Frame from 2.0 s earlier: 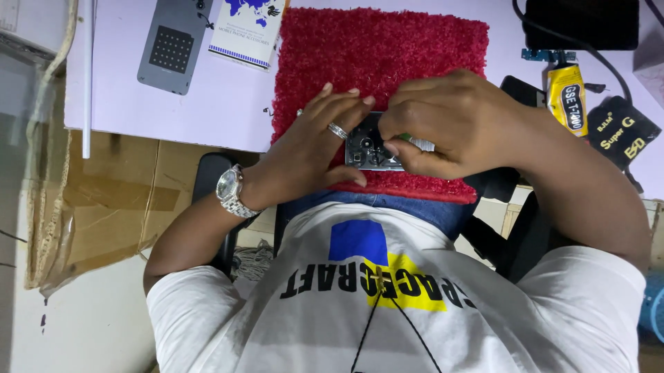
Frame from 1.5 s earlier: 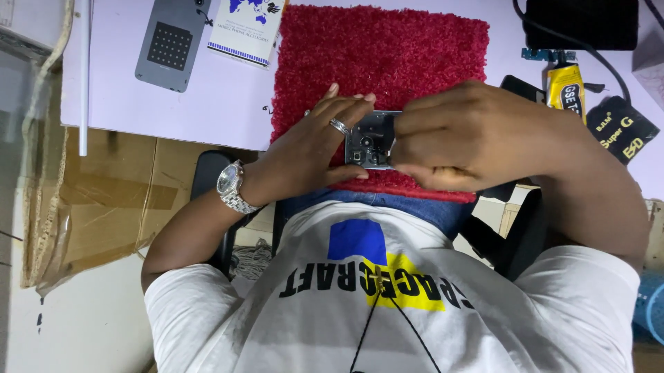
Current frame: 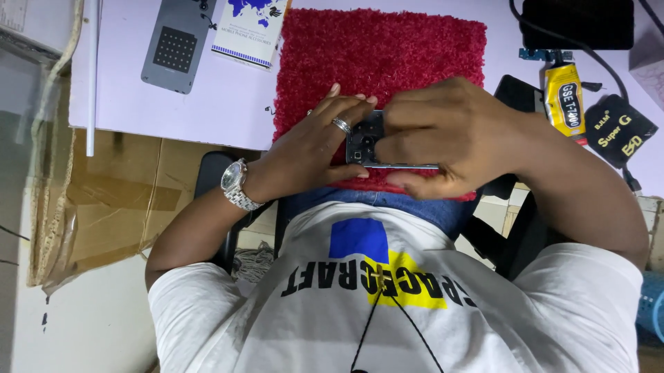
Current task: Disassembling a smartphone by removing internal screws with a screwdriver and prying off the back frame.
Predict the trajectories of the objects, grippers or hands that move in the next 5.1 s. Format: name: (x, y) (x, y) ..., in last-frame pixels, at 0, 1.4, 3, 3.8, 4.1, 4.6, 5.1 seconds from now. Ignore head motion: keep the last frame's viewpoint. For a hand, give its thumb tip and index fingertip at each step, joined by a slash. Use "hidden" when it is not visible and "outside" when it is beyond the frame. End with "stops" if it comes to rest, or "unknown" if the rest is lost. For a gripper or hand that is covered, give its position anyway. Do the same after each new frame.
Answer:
blue smartphone with cracked screen and no back cover: (405, 140) (409, 142) (418, 142) (403, 123) (390, 133) stops
green-handled screwdriver: hidden (415, 128) (462, 60) (451, 57) stops
left hand: (368, 174)/(375, 101) (370, 172)/(379, 120) (360, 80)/(362, 76) (350, 147)/(343, 90) (350, 151)/(357, 129) stops
right hand: (388, 178)/(381, 157) (398, 134)/(391, 124) (438, 53)/(451, 20) (399, 176)/(452, 107) (381, 188)/(442, 116) stops

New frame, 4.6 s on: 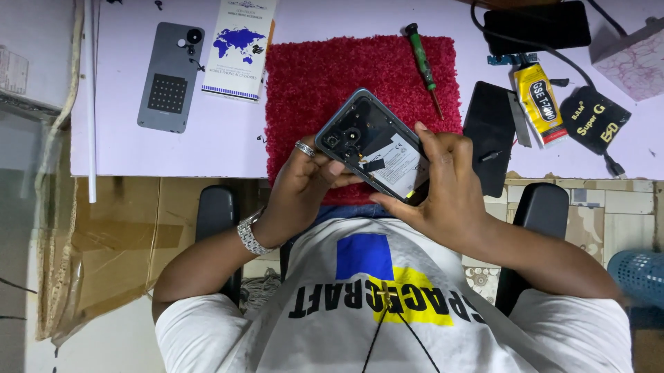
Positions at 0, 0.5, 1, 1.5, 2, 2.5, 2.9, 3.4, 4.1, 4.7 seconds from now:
blue smartphone with cracked screen and no back cover: (376, 147) (374, 146) (376, 140) (378, 139) (373, 127) (366, 130) (359, 160) (354, 144) (370, 146) (373, 145)
small black pry piece: (490, 156) (490, 156) (490, 156) (490, 156) (490, 156) (490, 156) (490, 156) hidden hidden (416, 150)
left hand: (339, 165)/(345, 143) (338, 164)/(342, 143) (335, 152)/(339, 130) (335, 153)/(337, 129) (325, 139)/(323, 119) (330, 155)/(320, 122) (358, 186)/(313, 107) (350, 185)/(345, 135) (367, 189)/(365, 134) (367, 186)/(372, 137)
right hand: (374, 202)/(423, 124) (375, 201)/(421, 123) (426, 160)/(413, 118) (429, 153)/(412, 119) (442, 132)/(412, 116) (385, 203)/(419, 114) (391, 226)/(357, 198) (465, 177)/(479, 165) (459, 163)/(467, 150) (416, 157)/(424, 147)

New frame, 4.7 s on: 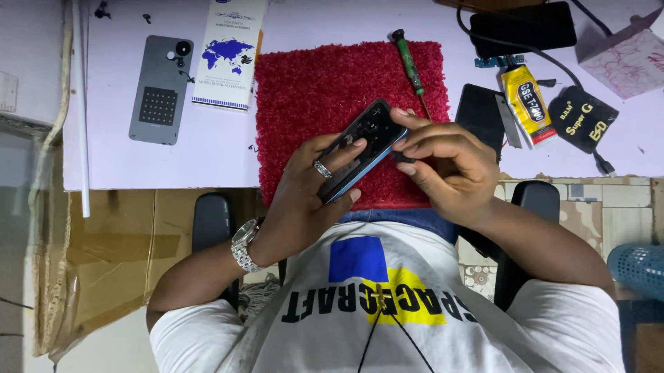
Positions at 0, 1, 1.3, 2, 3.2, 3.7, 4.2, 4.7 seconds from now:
blue smartphone with cracked screen and no back cover: (360, 152) (360, 151) (359, 151) (358, 152) (359, 152) (357, 147) (349, 135) (382, 121)
small black pry piece: (402, 156) (396, 158) (396, 157) (394, 161) (391, 159) (415, 136) (435, 117) (453, 100)
left hand: (356, 192)/(359, 145) (356, 193)/(360, 145) (357, 193)/(360, 144) (357, 195)/(361, 145) (349, 193)/(361, 144) (347, 189)/(357, 139) (345, 167)/(341, 116) (344, 134)/(358, 124)
right hand: (401, 164)/(409, 154) (405, 169)/(405, 159) (399, 166)/(406, 158) (393, 171)/(399, 164) (395, 167)/(410, 164) (415, 173)/(418, 167) (392, 181)/(411, 107) (378, 178)/(417, 85)

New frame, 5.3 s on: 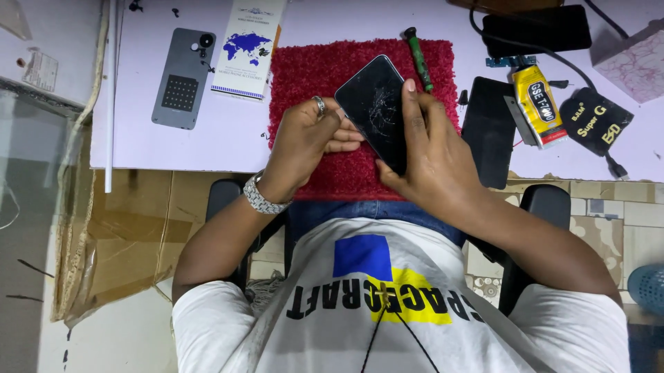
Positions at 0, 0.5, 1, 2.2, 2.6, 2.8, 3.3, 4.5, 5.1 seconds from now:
blue smartphone with cracked screen and no back cover: (381, 116) (384, 114) (382, 115) (384, 111) (382, 113) (382, 112) (387, 111) (387, 85) (403, 94)
SIM tray with white cards: hidden hidden hidden (342, 107) (339, 111) (338, 111) (333, 105) (322, 102) (325, 104)
left hand: (343, 111)/(347, 118) (339, 109)/(341, 105) (345, 112)/(343, 114) (336, 108)/(335, 95) (350, 117)/(340, 102) (347, 117)/(337, 106) (336, 112)/(330, 104) (389, 143)/(352, 83) (323, 114)/(318, 89)
right hand: (377, 159)/(409, 84) (380, 156)/(414, 83) (377, 158)/(411, 84) (374, 155)/(413, 80) (372, 156)/(411, 82) (373, 155)/(413, 81) (374, 153)/(418, 79) (379, 136)/(429, 50) (387, 137)/(432, 52)

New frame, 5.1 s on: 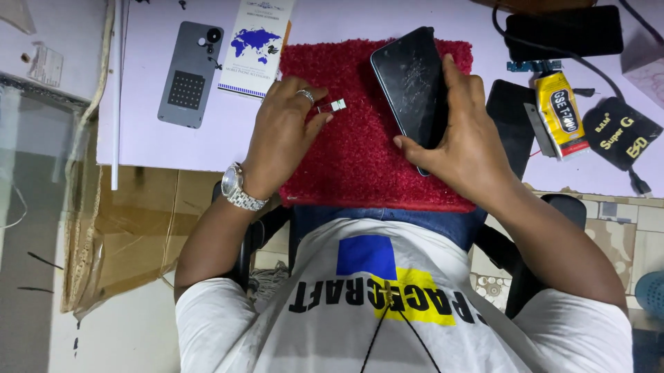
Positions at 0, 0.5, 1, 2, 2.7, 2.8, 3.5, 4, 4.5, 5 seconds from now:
blue smartphone with cracked screen and no back cover: (414, 99) (400, 107) (395, 111) (394, 114) (412, 115) (411, 116) (407, 131) stops
SIM tray with white cards: (332, 107) (312, 83) (314, 81) (318, 78) (313, 78) stops
left hand: (330, 117)/(326, 90) (309, 91)/(304, 84) (301, 88)/(315, 68) (301, 89)/(321, 65) (308, 87)/(304, 69) (308, 88)/(304, 74) (311, 86)/(304, 83) stops
right hand: (395, 144)/(447, 56) (390, 150)/(435, 61) (388, 154)/(429, 66) (386, 156)/(429, 67) (399, 146)/(443, 76) (396, 144)/(438, 79) (326, 75)/(319, 72) (327, 81)/(321, 72) (329, 78)/(324, 75) (326, 76)/(329, 83)

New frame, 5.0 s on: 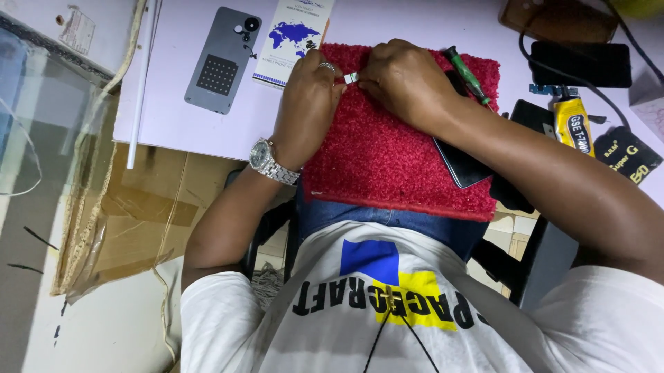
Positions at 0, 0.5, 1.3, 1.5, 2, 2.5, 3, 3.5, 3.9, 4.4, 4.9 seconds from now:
blue smartphone with cracked screen and no back cover: (462, 135) (462, 135) (462, 135) (462, 135) (456, 133) (472, 119) (428, 112) (414, 109) (408, 109) (401, 108) (401, 107)
left hand: (344, 85)/(339, 82) (343, 85)/(338, 87) (342, 85)/(339, 83) (342, 87)/(337, 82) (363, 92)/(353, 66) (393, 134)/(390, 102) (431, 127)/(403, 86) (414, 122)/(392, 92) (419, 123)/(384, 81) (424, 128)/(380, 71) (422, 132)/(378, 73)
right hand: (362, 80)/(364, 88) (365, 81)/(374, 87) (360, 87)/(360, 83) (373, 80)/(374, 60) (431, 172)/(491, 107) (446, 159)/(534, 76) (419, 179)/(462, 122) (431, 182)/(426, 145) (425, 185)/(420, 153) (423, 184)/(413, 155) (422, 184)/(413, 154)

